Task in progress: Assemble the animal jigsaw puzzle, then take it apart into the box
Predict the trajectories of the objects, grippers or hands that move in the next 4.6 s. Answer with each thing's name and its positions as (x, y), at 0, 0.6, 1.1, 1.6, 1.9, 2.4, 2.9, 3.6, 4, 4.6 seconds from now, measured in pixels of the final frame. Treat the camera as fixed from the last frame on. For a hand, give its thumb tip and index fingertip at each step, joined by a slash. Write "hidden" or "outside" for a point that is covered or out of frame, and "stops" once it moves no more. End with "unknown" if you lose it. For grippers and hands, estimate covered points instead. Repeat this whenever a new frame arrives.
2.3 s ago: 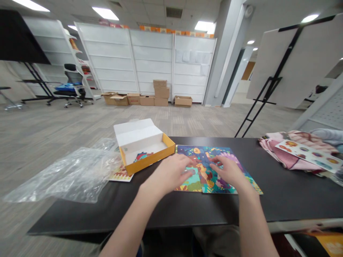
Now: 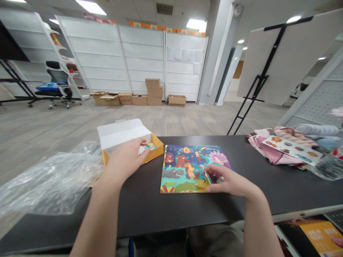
teal and white puzzle pieces: (211, 178) (211, 178) (218, 177) (227, 179) (226, 175) (233, 169) (236, 166) (221, 174) (225, 192) (227, 188)
left hand: (149, 149)/(147, 145) (206, 179)/(200, 172) (206, 179)/(207, 168) (200, 170)/(202, 166) (202, 172)/(205, 170) (198, 171)/(203, 169) (199, 170)/(203, 169) (206, 172)/(208, 168) (207, 174)/(211, 170) (227, 207)/(222, 187)
right hand: (207, 189)/(204, 177) (206, 193)/(201, 176) (217, 194)/(210, 174) (221, 191)/(216, 176) (222, 185)/(217, 171) (233, 177)/(225, 162) (235, 166)/(230, 156) (214, 180)/(210, 165) (218, 179)/(214, 168) (232, 191)/(228, 177)

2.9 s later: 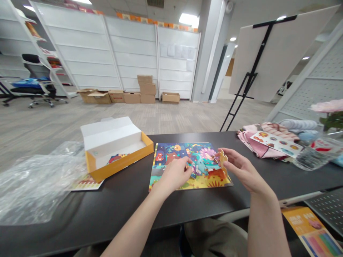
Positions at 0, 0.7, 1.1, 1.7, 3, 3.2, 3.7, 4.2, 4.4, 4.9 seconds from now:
teal and white puzzle pieces: (222, 161) (209, 171) (212, 188) (215, 183) (197, 172) (194, 171) (173, 166) (107, 148) (112, 158) (109, 160)
left hand: (188, 168)/(193, 166) (195, 169)/(197, 165) (196, 171)/(200, 166) (215, 202)/(210, 182) (194, 180)/(194, 166) (192, 178)/(194, 163) (172, 174)/(177, 164) (111, 151)/(109, 149) (113, 156)/(111, 154) (158, 165)/(161, 161)
right hand: (222, 161)/(218, 152) (203, 176)/(200, 161) (207, 176)/(203, 165) (220, 186)/(218, 172) (200, 171)/(202, 167) (196, 170)/(198, 167) (172, 165)/(178, 158) (194, 162)/(196, 159) (187, 163)/(187, 162) (176, 164)/(176, 163)

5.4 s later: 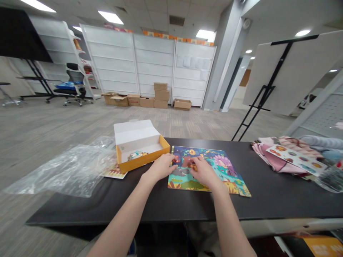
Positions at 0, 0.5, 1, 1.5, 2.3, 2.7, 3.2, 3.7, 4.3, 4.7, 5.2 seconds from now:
red and blue puzzle piece: hidden hidden hidden (177, 172) (181, 174) (182, 174) (174, 164) (139, 150) (135, 153) (135, 153) hidden
brown bear puzzle pieces: (187, 162) (189, 165) (189, 166) (189, 173) hidden hidden hidden hidden hidden hidden hidden
left hand: (176, 166)/(177, 162) (182, 174)/(180, 167) (180, 172)/(180, 168) (179, 184)/(179, 175) (179, 177)/(179, 175) (179, 176)/(180, 173) (173, 167)/(176, 163) (141, 150)/(141, 149) (176, 169)/(176, 164) (176, 164)/(177, 162) (176, 168)/(179, 162)
right hand: (193, 169)/(189, 165) (197, 176)/(195, 174) (197, 177)/(196, 176) (194, 181)/(196, 182) (186, 178)/(184, 174) (187, 179)/(183, 174) (186, 178)/(185, 175) (186, 177)/(185, 175) (187, 169)/(186, 169) (187, 170)/(185, 170) (180, 168)/(177, 164)

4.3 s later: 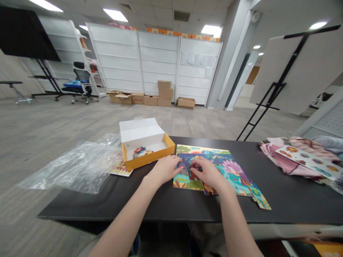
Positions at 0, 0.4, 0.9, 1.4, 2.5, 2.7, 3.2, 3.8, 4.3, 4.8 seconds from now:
dark purple puzzle piece: (181, 161) (183, 162) (183, 162) (162, 143) (140, 151) (140, 151) (140, 151) hidden hidden hidden
dark blue puzzle piece: hidden hidden hidden (181, 157) (183, 158) (183, 160) (182, 159) (145, 145) (143, 150) (143, 150)
left hand: (181, 169)/(181, 163) (181, 163)/(182, 161) (181, 167)/(184, 161) (162, 149)/(161, 146) (180, 162)/(181, 155) (180, 164)/(180, 158) (182, 162)/(181, 158) (146, 147)/(142, 145) (178, 159)/(181, 156) (187, 172)/(185, 170)
right hand: (193, 169)/(191, 168) (193, 169)/(191, 169) (185, 168)/(182, 164) (188, 163)/(186, 156) (192, 171)/(192, 172) (193, 170)/(192, 173) (191, 171)/(189, 167) (191, 171)/(190, 169) (198, 170)/(196, 171) (199, 172)/(198, 173)

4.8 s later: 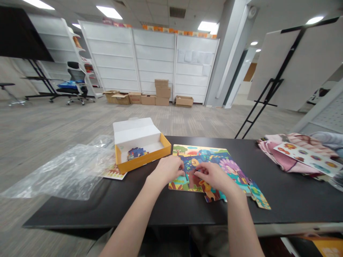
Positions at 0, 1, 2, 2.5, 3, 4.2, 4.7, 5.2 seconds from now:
large night-forest jigsaw section: (219, 166) (218, 167) (217, 167) (219, 171) (219, 171) (219, 171) (219, 171) (229, 172)
brown bear puzzle pieces: (192, 176) (191, 173) (191, 171) (189, 169) (186, 159) (184, 151) (142, 152) (138, 152)
left hand: (184, 173)/(182, 171) (184, 167)/(184, 167) (184, 166)/(185, 167) (182, 164)/(183, 165) (179, 157)/(177, 157) (176, 153)/(175, 147) (140, 146)/(140, 139) (184, 165)/(185, 157)
right hand: (196, 173)/(195, 173) (196, 176)/(194, 172) (196, 180)/(199, 177) (193, 175)/(192, 176) (192, 165)/(194, 167) (193, 156)/(197, 156) (199, 161)/(200, 162) (201, 163)/(201, 164)

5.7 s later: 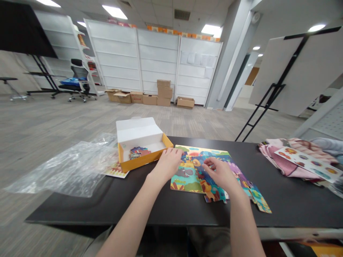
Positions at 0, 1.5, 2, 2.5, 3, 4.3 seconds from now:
yellow-backed puzzle edge strip: (260, 201) (261, 199) (260, 196) (265, 192) (198, 167) (171, 149)
left hand: (181, 160)/(182, 156) (212, 199)/(205, 186) (194, 182)/(193, 174) (195, 182)/(192, 175) (199, 170)/(198, 161) (169, 151)/(172, 148)
right hand: (203, 165)/(203, 166) (249, 182)/(252, 180) (250, 190)/(250, 184) (259, 183)/(261, 186) (200, 168)/(199, 164) (193, 163)/(193, 159)

